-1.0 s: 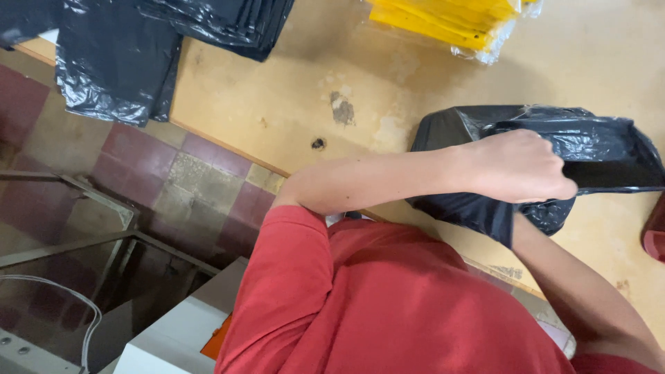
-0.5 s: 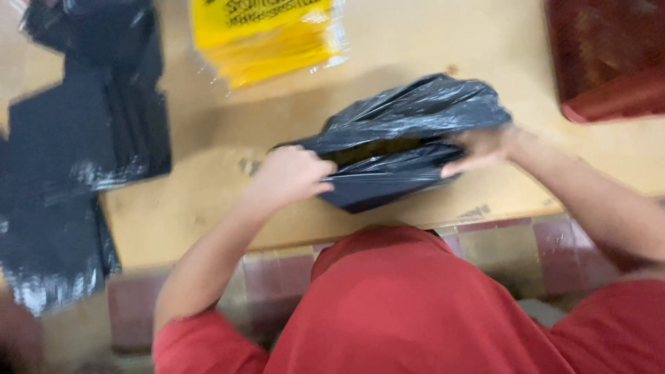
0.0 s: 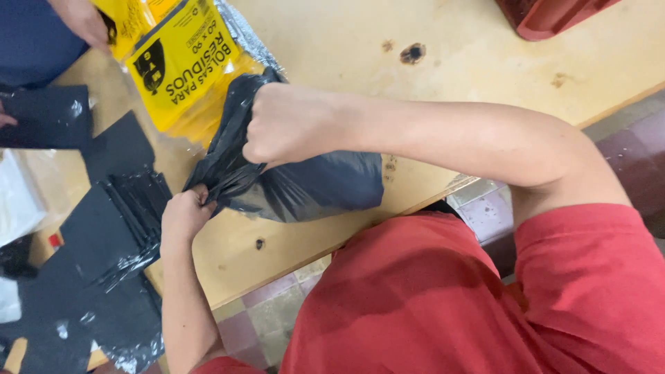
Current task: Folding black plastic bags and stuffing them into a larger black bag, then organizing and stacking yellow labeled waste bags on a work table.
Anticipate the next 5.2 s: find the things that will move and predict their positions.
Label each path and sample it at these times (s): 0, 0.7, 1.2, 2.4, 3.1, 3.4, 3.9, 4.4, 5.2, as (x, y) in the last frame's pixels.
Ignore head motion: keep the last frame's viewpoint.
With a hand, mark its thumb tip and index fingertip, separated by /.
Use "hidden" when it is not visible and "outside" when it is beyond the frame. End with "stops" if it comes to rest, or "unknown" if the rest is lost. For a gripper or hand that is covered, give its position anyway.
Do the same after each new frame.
large black plastic bag: (291, 171) (332, 155) (354, 151) (357, 170) (340, 185) (336, 176) (350, 186) (378, 180) (477, 53)
bundle of yellow waste bag packs: hidden hidden (301, 159) (301, 214) (281, 249) (291, 240) (300, 218) (308, 192) (360, 134)
left hand: (217, 206)/(201, 208) (262, 224)/(271, 200) (309, 167)/(295, 158) (323, 179)/(328, 173) (295, 212)/(290, 202) (338, 222)/(312, 201) (344, 236)/(331, 219) (337, 199)/(326, 193) (350, 159)/(344, 150)
right hand: (251, 174)/(277, 146) (326, 129)/(362, 105) (324, 152)/(319, 116) (280, 181)/(286, 178) (330, 194)/(314, 190) (336, 186)/(318, 177) (319, 159)/(306, 147) (319, 145)/(314, 113) outside

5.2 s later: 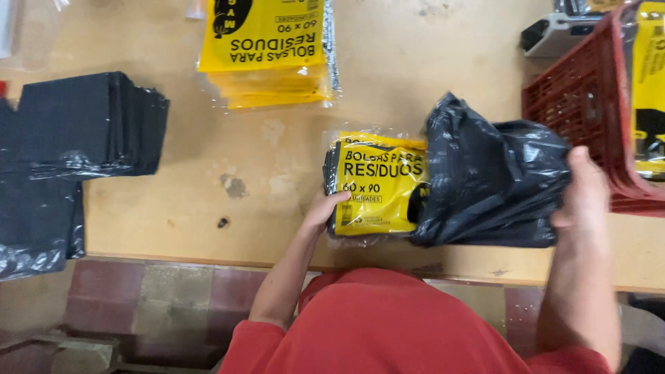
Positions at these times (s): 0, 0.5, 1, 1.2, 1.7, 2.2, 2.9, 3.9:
large black plastic bag: (494, 182) (592, 164) (537, 113) (461, 149) (428, 172) (434, 163) (438, 139) hidden
bundle of yellow waste bag packs: (379, 187) (410, 181) (389, 192) stops
bundle of yellow waste bag packs: hidden hidden hidden hidden (395, 177) (385, 176) (419, 180) (411, 169)
left hand: (351, 196)/(348, 185) (372, 179)/(352, 157) (423, 153)/(418, 147) (391, 167)/(378, 159) (401, 189)/(384, 184) (383, 179)/(377, 185) (408, 173)/(413, 153) (362, 166)/(363, 142)
right hand: (566, 149)/(555, 154) outside outside (539, 102)/(529, 100) (481, 152)/(477, 159) (524, 122)/(510, 127) (529, 115)/(528, 118) unknown

